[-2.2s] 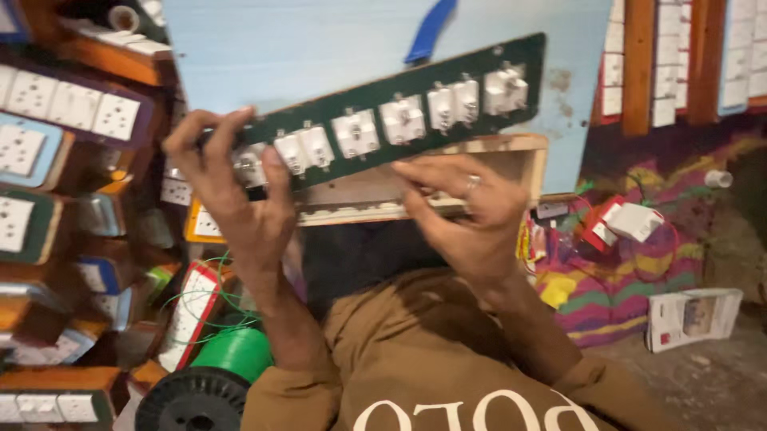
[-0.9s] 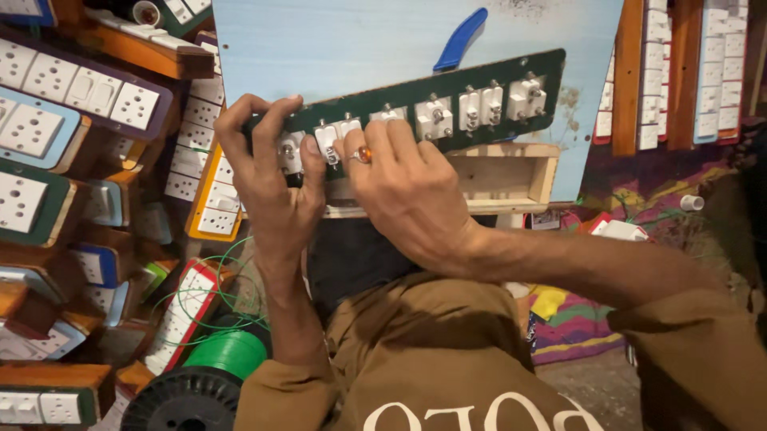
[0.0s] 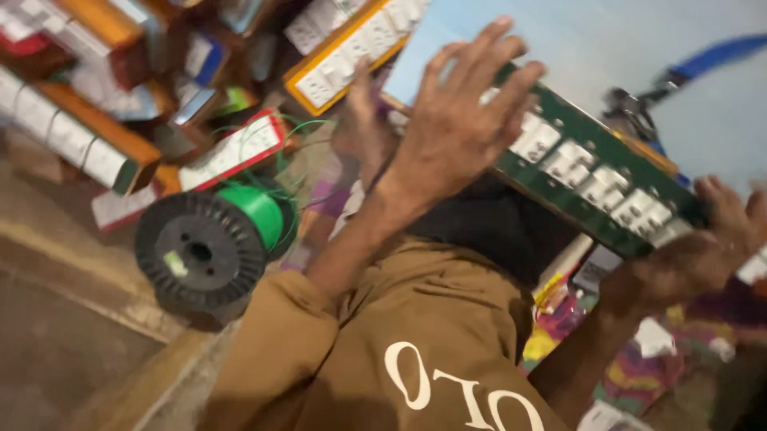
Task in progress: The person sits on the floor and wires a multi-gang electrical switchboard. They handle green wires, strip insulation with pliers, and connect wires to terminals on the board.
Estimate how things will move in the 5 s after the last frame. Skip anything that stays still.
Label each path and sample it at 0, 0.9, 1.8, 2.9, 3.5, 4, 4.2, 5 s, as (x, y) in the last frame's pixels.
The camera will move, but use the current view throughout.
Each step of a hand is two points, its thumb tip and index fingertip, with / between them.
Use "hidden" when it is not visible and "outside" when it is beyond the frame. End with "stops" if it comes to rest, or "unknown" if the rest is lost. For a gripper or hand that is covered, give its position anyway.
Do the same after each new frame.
green switchboard panel: (575, 168) hidden (580, 135) (569, 172) stops
blue-handled wire stripper pliers: (659, 102) (659, 102) (659, 102) outside (606, 327) (617, 325) (594, 319) (626, 305)
long green wire: (294, 162) (294, 162) (288, 170) (453, 208) (477, 196) (510, 206) (491, 215) (478, 210)
left hand: (536, 94)/(547, 52) (335, 239)/(328, 216) (323, 197)/(324, 192) (607, 295)/(619, 296) (638, 294)/(643, 262) (638, 321)/(650, 292) (633, 303)/(597, 291) (644, 259)/(652, 246)

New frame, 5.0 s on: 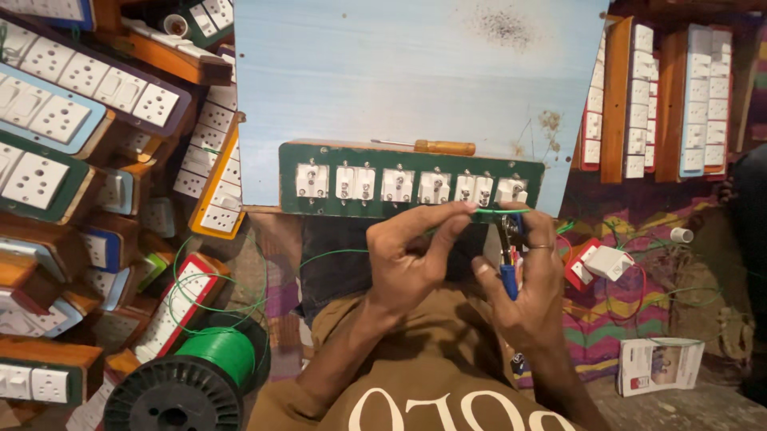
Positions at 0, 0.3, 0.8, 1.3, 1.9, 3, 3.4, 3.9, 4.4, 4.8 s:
blue-handled wire stripper pliers: (509, 254) (499, 251) (509, 267) (457, 94) stops
orange-handled screwdriver: (433, 147) (433, 147) (433, 147) (433, 147) (433, 147) (433, 147) (433, 147) (433, 147) (433, 147) (485, 146)
long green wire: (336, 251) (336, 252) (339, 257) (322, 271) (338, 281) (331, 295) (327, 281) (325, 290) (264, 258) (305, 245)
left hand: (462, 221)/(463, 208) (468, 218)/(466, 206) (477, 243)/(439, 256) (424, 207)/(439, 205) (500, 258)/(503, 245) (493, 288)/(469, 284) (478, 259)/(439, 263) (447, 255)/(457, 243) (385, 210)/(383, 193) (418, 223)/(424, 197)
right hand: (481, 262)/(507, 217) (476, 254)/(498, 221) (500, 299)/(491, 261) (473, 168)/(480, 109) (585, 236)/(593, 216) (507, 238)/(515, 236) (651, 198)/(701, 160) (498, 220)/(513, 223) (477, 133)/(473, 137) (477, 149)/(488, 133)

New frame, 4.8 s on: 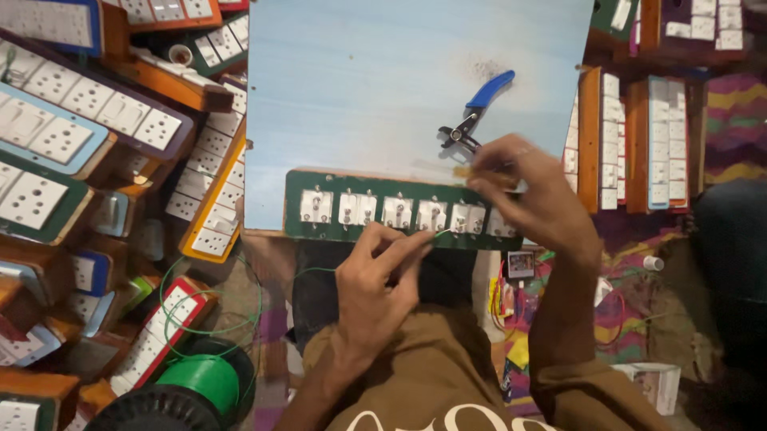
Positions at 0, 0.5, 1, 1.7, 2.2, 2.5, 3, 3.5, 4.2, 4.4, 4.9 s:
orange-handled screwdriver: (482, 178) (499, 259) (550, 234) (531, 235) (494, 236) (497, 234) (501, 238) (490, 237) (494, 238) (493, 239) (512, 220)
long green wire: (314, 269) (330, 277) (312, 287) (317, 284) (324, 283) (326, 278) (324, 277) (321, 277) (323, 270) (324, 271) (334, 262)
left hand: (423, 250)/(429, 225) (442, 251)/(447, 234) (419, 226)/(413, 220) (421, 226)/(414, 221) (433, 226)/(428, 216) (433, 225)/(431, 215) (434, 223)/(431, 211) (434, 229)/(430, 217) (436, 224)/(433, 216) (436, 224)/(432, 217) (452, 229)/(447, 222)
right hand: (476, 181)/(486, 168) (466, 244)/(475, 235) (508, 218)/(518, 227) (494, 221)/(502, 226) (469, 224)/(475, 213) (468, 220)/(475, 212) (469, 221)/(476, 211) (471, 225)/(470, 214) (469, 222)/(475, 213) (470, 221)/(476, 213) (506, 229)/(508, 208)

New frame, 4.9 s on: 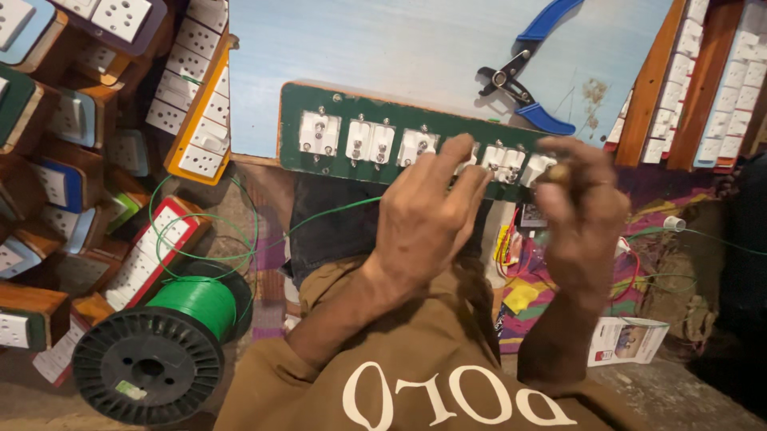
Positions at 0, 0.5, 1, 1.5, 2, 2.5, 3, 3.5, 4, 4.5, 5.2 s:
blue-handled wire stripper pliers: (516, 74) (516, 74) (516, 74) (516, 74) (516, 74) (516, 74) (516, 74) (516, 74) (595, 49) (464, 240) (392, 237)
orange-handled screwdriver: (555, 175) (578, 197) (574, 201) (562, 202) (565, 197) (573, 210) (520, 170) (472, 134) (429, 102) stops
long green wire: (336, 208) (341, 220) (347, 217) (356, 217) (349, 216) (351, 221) (350, 217) (395, 225) (293, 146) (212, 208) (215, 271)
left hand: (483, 181)/(479, 173) (495, 201)/(518, 159) (521, 186)/(524, 168) (520, 186)/(526, 166) (521, 184)/(526, 165) (519, 190)/(519, 164) (521, 170)/(508, 172) (415, 235)/(407, 205) (341, 158)/(335, 140) (342, 161)/(328, 150) (357, 207)/(350, 188)
right hand: (545, 184)/(553, 158) (600, 220)/(643, 213) (596, 215)/(635, 209) (589, 217)/(608, 208) (587, 209)/(609, 203) (692, 265)/(638, 210) outside (566, 93)/(592, 9) (545, 101)/outside (500, 230)/(451, 194) (371, 246)/(379, 207)

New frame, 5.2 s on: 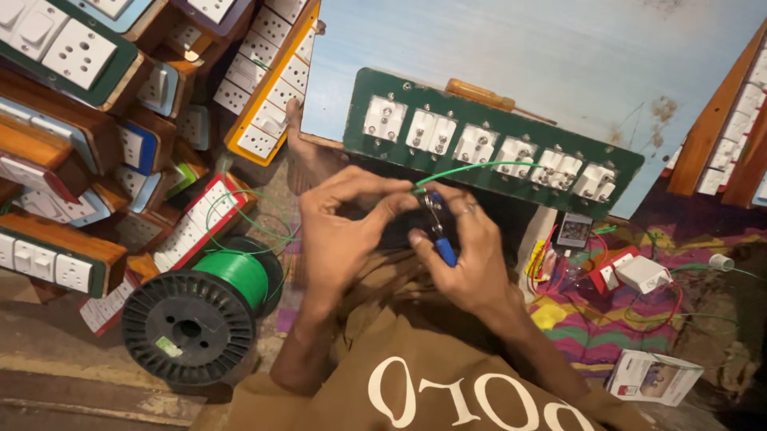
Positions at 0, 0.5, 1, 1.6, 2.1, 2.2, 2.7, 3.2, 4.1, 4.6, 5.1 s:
blue-handled wire stripper pliers: (440, 227) (473, 252) (590, 214) (606, 228) (617, 217) (617, 217) (654, 217) (633, 48) stops
long green wire: (276, 233) (298, 225) (373, 189) (395, 190) (396, 201) (399, 200) (394, 199) (386, 199) (392, 197) (394, 201) (391, 204)
short green wire piece: hidden (478, 182) (522, 177) (567, 137) hidden hidden hidden hidden hidden hidden hidden
left hand: (413, 192)/(409, 172) (447, 217)/(397, 233) (548, 185)/(523, 169) (595, 223)/(572, 184) (609, 200)/(557, 197) (613, 204)/(556, 203) (606, 193)/(558, 171) (588, 170)/(554, 167) (589, 183)/(559, 178) (584, 183)/(553, 182) (591, 207)/(567, 183)
right hand: (419, 233)/(431, 196) (456, 263)/(459, 241) (558, 204)/(605, 171) (586, 215)/(605, 211) (604, 243)/(580, 212) (606, 246)/(582, 216) (616, 216)/(653, 162) (688, 150)/(665, 146) (675, 171)/(687, 183) (659, 165)/(669, 157) (603, 159)/(637, 161)

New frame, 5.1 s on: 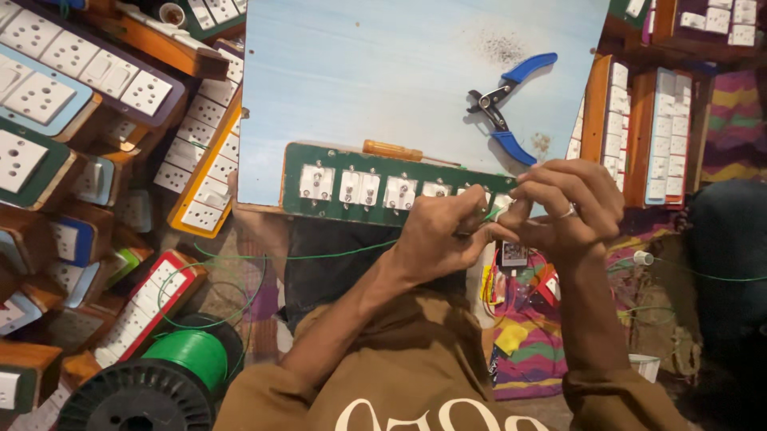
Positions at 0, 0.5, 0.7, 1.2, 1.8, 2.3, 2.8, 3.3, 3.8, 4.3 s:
orange-handled screwdriver: (403, 153) (403, 153) (403, 153) (403, 153) (403, 153) (403, 153) (403, 153) (403, 153) (403, 153) (439, 149)
long green wire: (336, 255) (338, 253) (338, 253) (334, 252) (333, 251) (333, 252) (333, 253) (335, 254) (332, 253) (228, 269)
left hand: (504, 230)/(479, 213) (514, 225)/(481, 218) (516, 225)/(483, 219) (503, 217)/(476, 208) (501, 219)/(477, 212) (500, 220)/(475, 214) (497, 215)/(473, 213) (507, 233)/(484, 212) (500, 233)/(471, 213) (342, 197)/(314, 195)
right hand: (501, 190)/(526, 188) (515, 182)/(531, 181) (523, 179)/(534, 182) (571, 168)/(562, 152) (592, 168)/(586, 180) (577, 189)/(559, 182) (539, 193)/(565, 182) (499, 204)/(535, 196) (545, 140)/(554, 120) (444, 145)/(446, 135)

